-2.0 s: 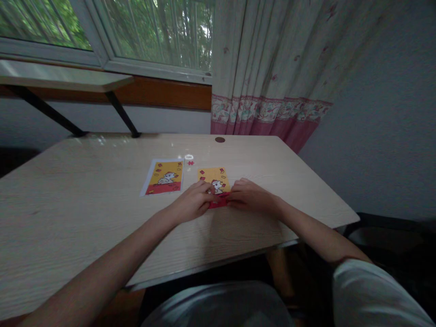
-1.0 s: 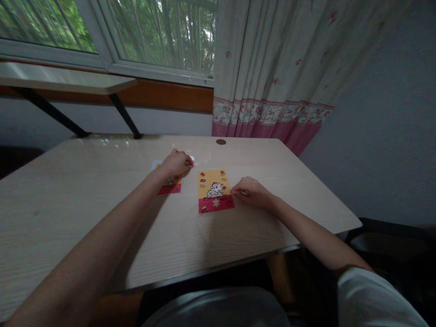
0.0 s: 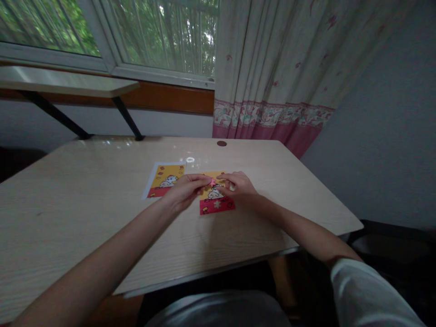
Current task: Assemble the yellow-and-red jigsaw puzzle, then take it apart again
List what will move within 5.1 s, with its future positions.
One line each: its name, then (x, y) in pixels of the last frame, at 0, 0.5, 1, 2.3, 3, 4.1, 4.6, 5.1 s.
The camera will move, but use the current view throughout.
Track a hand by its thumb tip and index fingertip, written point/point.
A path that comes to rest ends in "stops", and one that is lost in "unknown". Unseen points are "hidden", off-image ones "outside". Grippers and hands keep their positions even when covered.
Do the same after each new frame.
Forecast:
small red puzzle piece: (213, 183) (216, 186) (218, 185) (218, 204) hidden hidden hidden hidden
left hand: (212, 182)/(211, 183) (215, 186)/(213, 184) (214, 184)/(214, 180) (210, 202)/(209, 187) (210, 198)/(210, 186) (202, 204)/(198, 181) (186, 189)/(184, 176) (163, 179)/(159, 176)
right hand: (218, 188)/(218, 180) (219, 188)/(218, 183) (221, 189)/(221, 183) (220, 205)/(219, 204) (223, 196)/(219, 184) (229, 199)/(227, 178) (232, 189)/(227, 177) (206, 196)/(206, 183)

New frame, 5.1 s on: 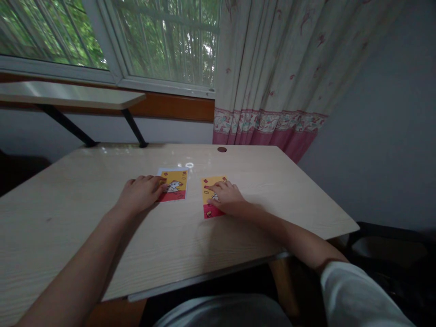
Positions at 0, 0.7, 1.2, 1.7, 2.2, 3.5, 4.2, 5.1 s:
yellow-and-red jigsaw puzzle: (215, 196) (274, 189) (279, 188) stops
white-bordered reference picture card: (170, 184) (183, 181) (191, 179) (222, 169) (260, 161) stops
right hand: (209, 201)/(208, 188) (271, 191)/(266, 182) (236, 197)/(229, 186) (224, 177)/(226, 177) (261, 168)/(263, 167) (222, 187)/(225, 175) unknown

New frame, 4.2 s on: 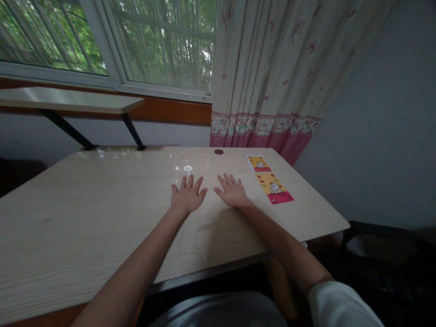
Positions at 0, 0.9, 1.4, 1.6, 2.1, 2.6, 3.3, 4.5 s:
yellow-and-red jigsaw puzzle: (275, 188) (275, 188) (275, 188) (275, 188) (275, 188) (275, 188) (275, 188) (230, 195)

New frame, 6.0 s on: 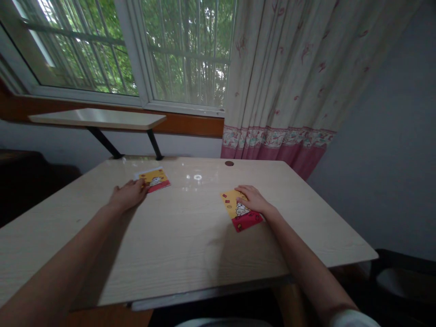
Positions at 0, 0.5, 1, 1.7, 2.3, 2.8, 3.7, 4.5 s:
yellow-and-red jigsaw puzzle: (242, 210) (237, 208) (235, 209) (227, 206) (222, 204) stops
left hand: (149, 185)/(144, 183) (135, 185)/(135, 182) unknown
right hand: (236, 199)/(235, 189) (234, 198)/(235, 189) (233, 200)/(235, 189) (233, 192)/(236, 190) (231, 190)/(229, 186) (220, 200)/(219, 191) (221, 197)/(221, 192) (223, 196)/(221, 192)

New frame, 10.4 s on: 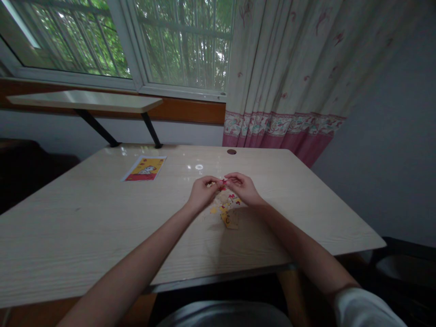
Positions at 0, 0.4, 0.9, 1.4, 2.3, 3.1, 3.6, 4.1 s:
yellow-and-red jigsaw puzzle: (223, 187) (223, 188) (222, 195) (222, 197) (221, 202) (221, 202) (221, 203) (224, 195)
left hand: (222, 183)/(221, 184) (221, 182)/(220, 186) (212, 186)/(217, 178) (220, 190)/(221, 173) (218, 190)/(220, 190) (201, 188)/(200, 189) (209, 189)/(212, 189) (227, 195)/(228, 191)
right hand: (226, 184)/(225, 179) (228, 184)/(225, 179) (229, 185)/(226, 182) (224, 187)/(222, 183) (229, 198)/(228, 196) (233, 221)/(230, 209) (238, 216)/(232, 215) (232, 187)/(230, 186)

